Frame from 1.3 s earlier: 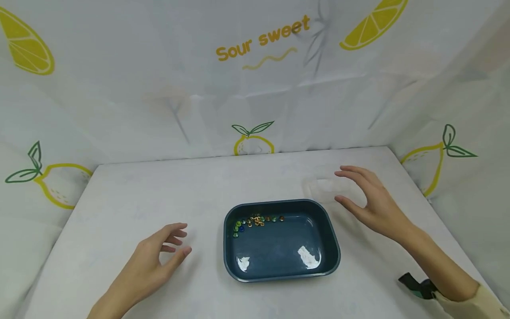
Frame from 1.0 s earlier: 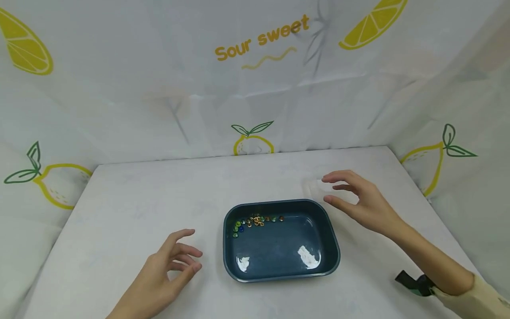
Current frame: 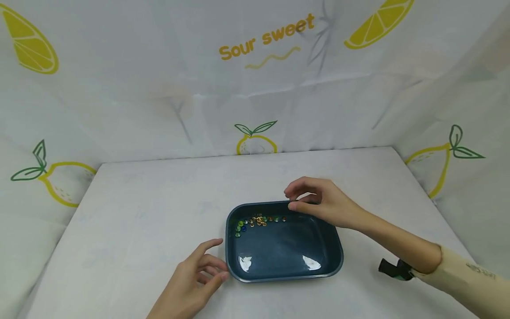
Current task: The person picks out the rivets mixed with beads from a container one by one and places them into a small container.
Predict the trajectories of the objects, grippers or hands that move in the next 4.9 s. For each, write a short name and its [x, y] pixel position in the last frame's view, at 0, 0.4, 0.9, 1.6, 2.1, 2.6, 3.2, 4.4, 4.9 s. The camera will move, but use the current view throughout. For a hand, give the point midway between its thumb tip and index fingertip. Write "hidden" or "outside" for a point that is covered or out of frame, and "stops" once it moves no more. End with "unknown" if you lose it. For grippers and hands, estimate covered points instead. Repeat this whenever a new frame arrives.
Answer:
right hand: [294, 202] [285, 210] [278, 213] [269, 221] [268, 225] [269, 228] [270, 228] [275, 234] [276, 235]

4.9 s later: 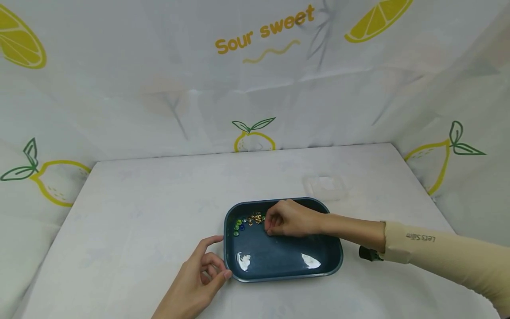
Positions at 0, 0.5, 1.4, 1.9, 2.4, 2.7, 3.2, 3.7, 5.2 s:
small gold rivet: [267, 230] [266, 229] [267, 219] [272, 206] [274, 199] [278, 196] [288, 189] [306, 180] [330, 166]
right hand: [275, 234] [273, 233] [274, 222] [281, 209] [282, 204] [287, 200] [298, 192] [316, 184] [341, 169]

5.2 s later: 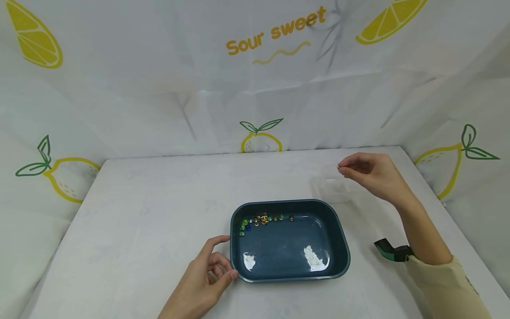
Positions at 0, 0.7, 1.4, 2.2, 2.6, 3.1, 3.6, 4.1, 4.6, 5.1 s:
right hand: [349, 171] [344, 175] [341, 179] [340, 179] [339, 177] [334, 174] [327, 174] [316, 179] [304, 187] [293, 196]

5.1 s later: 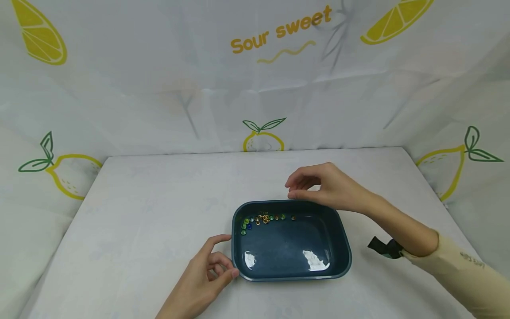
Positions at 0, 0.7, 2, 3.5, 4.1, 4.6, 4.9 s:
right hand: [296, 196] [284, 204] [270, 221] [265, 228] stops

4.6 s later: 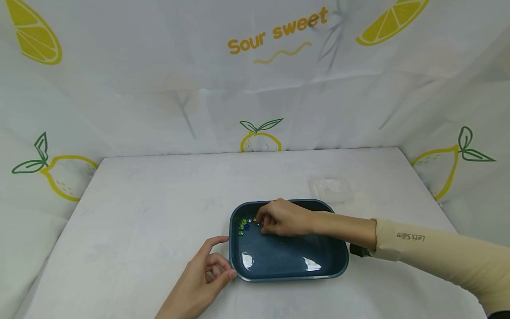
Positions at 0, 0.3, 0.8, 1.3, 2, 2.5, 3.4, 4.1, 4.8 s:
small gold rivet: hidden hidden [260, 229] [261, 232] [261, 235] [261, 234] [263, 222] [269, 215] [279, 209]
right hand: [265, 229] [266, 229] [267, 231] [268, 235] [268, 238] [268, 237] [271, 226] [278, 219] [288, 213]

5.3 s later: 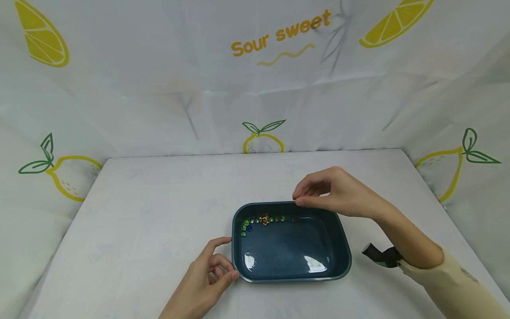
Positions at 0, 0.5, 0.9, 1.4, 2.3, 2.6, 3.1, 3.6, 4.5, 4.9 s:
small gold rivet: [295, 200] [307, 195] [312, 191] [323, 184] [335, 175] [335, 176] [335, 179] [333, 181] hidden hidden
right hand: [304, 204] [316, 199] [323, 196] [332, 189] [345, 180] [345, 180] stops

